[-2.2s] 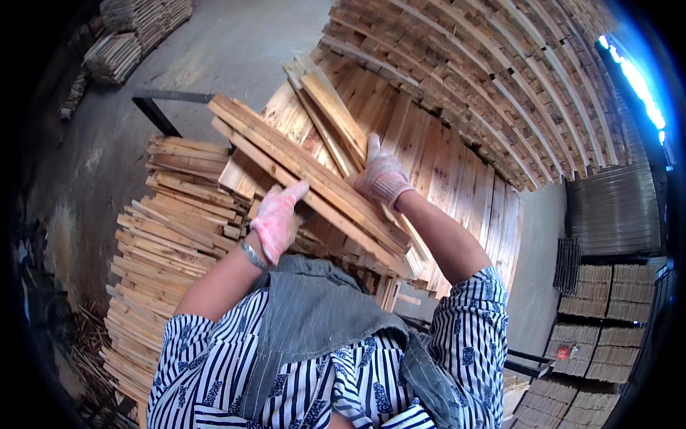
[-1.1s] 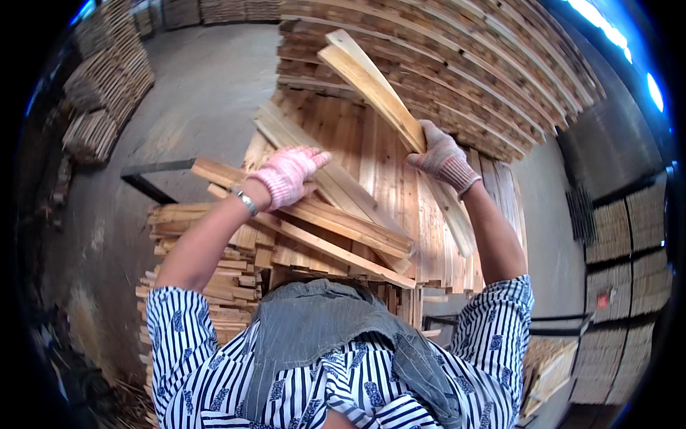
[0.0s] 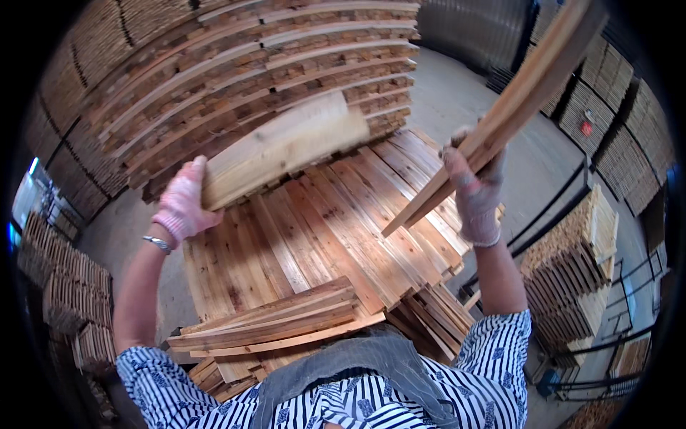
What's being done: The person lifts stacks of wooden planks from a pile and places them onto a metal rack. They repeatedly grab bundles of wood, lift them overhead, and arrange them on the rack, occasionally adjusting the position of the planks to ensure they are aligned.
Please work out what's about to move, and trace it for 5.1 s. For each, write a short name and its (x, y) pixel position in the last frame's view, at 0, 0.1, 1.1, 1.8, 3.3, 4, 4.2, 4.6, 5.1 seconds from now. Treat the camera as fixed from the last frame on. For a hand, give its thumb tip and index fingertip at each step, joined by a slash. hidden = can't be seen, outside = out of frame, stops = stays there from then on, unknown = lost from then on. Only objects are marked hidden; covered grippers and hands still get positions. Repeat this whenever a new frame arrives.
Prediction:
pair of wooden slats, golden and pale: (496, 127) (481, 145) (404, 248) (407, 249) (359, 175) (369, 159) (371, 161) (368, 161) (373, 153)
pair of pale wooden slats: (252, 163) (254, 159) (289, 212) (285, 201) (266, 210) (260, 209) (261, 208) (262, 207) (267, 203)
left hand: (221, 214)/(207, 164) (241, 212)/(221, 166) (291, 227)/(292, 208) (279, 211)/(292, 190) (247, 229)/(245, 207) (243, 230)/(239, 209) (241, 230)/(237, 208) stops
right hand: (447, 158)/(474, 126) (426, 177)/(452, 150) (427, 260)/(415, 237) (430, 262)/(420, 239) (362, 177)/(358, 175) (373, 153)/(376, 155) (375, 155)/(377, 156) (367, 162)/(367, 162) (358, 157)/(354, 156)

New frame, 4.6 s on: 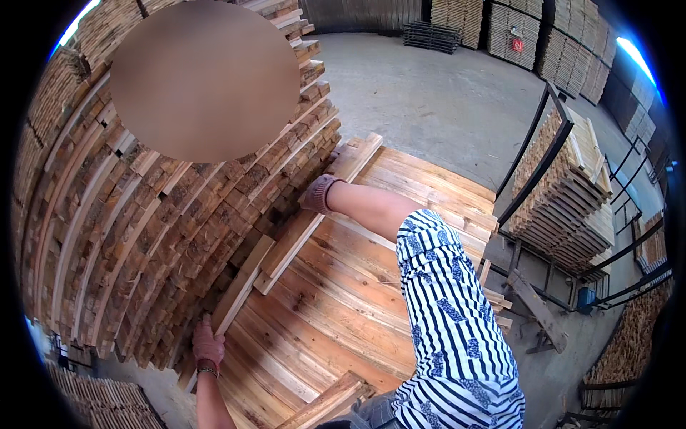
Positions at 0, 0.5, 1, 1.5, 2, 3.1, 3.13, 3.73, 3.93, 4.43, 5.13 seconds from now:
pair of wooden slats, golden and pale: (314, 211) (315, 203) (308, 213) (300, 224) stops
pair of pale wooden slats: (227, 308) (230, 300) (215, 321) (199, 346) stops
bunch of knotty wooden slats: (345, 405) (345, 405) (345, 405) (345, 405) (313, 424) outside outside outside outside outside outside
bunch of tan wooden slats: (327, 400) (327, 400) (327, 400) (327, 400) (291, 412) (169, 417) (169, 414) (195, 407) (369, 321) (446, 287) (464, 286)
left hand: (219, 337)/(204, 315) (216, 338)/(202, 317) (206, 385)/(193, 361) outside outside unknown
right hand: (314, 207)/(314, 205) (301, 207)/(296, 206) (162, 355)/(141, 340) outside outside outside outside outside outside/(413, 380) (481, 294)/(493, 289) (498, 276)/(498, 278)

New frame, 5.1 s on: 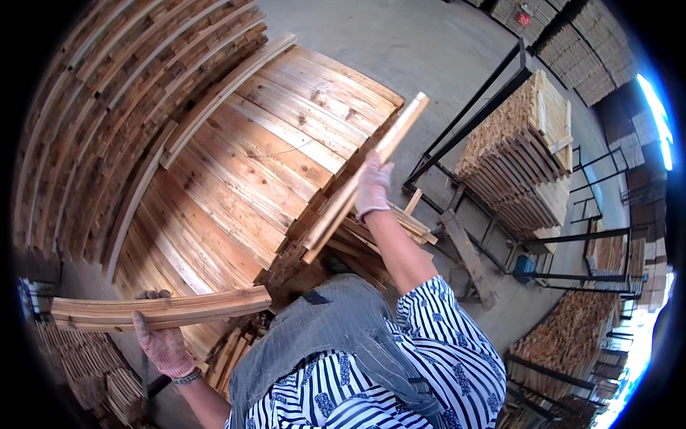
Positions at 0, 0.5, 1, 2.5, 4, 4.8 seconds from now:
bunch of knotty wooden slats: (161, 311) (183, 296) (181, 296) (188, 307) (235, 336) (260, 351)
bunch of tan wooden slats: (367, 177) (368, 177) (361, 172) (395, 194) (374, 106) (248, 141)
left hand: (137, 320)/(141, 302) (147, 300)/(159, 283) (146, 294)/(157, 280) (154, 310)/(160, 296) (229, 320)/(238, 314) (256, 333)/(253, 325)
right hand: (374, 151)/(385, 162) (379, 150)/(387, 159) (366, 154)/(377, 159) (397, 171)/(400, 177) (372, 76)/(389, 72) (244, 107)/(254, 94)

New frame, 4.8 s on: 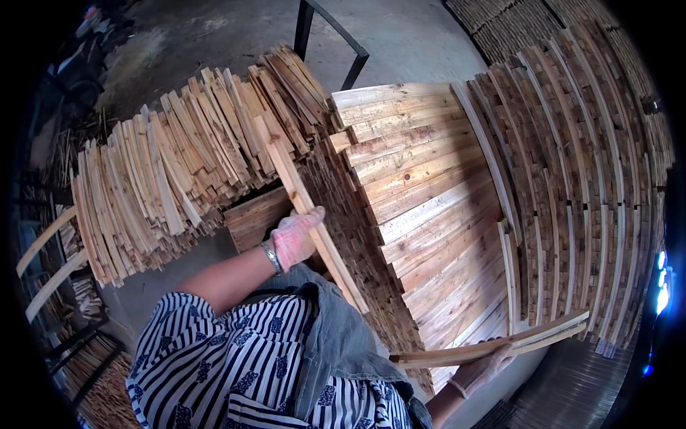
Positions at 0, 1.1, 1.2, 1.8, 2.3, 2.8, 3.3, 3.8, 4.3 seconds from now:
bunch of knotty wooden slats: (308, 214) (335, 203) (329, 199) (403, 176) (397, 188) (393, 196) (388, 189) (382, 172) (393, 191)
bunch of tan wooden slats: (498, 345) (456, 301) (455, 306) (459, 304) (456, 306) (455, 325) (445, 347) (451, 351) (459, 360)
left hand: (325, 218)/(328, 212) (337, 189)/(340, 195) (329, 189)/(326, 197) (392, 181)/(406, 164) (385, 201)/(401, 192) (377, 193)/(398, 185) (371, 183)/(397, 175) (366, 169)/(390, 159) (379, 196)/(395, 186)
right hand: (513, 345)/(510, 341) (447, 312)/(474, 298) (446, 314)/(474, 299) (449, 312)/(473, 299) (449, 315)/(469, 301) (447, 345)/(457, 334) (446, 356)/(451, 340) (449, 339)/(445, 337) (390, 331)/(415, 312)

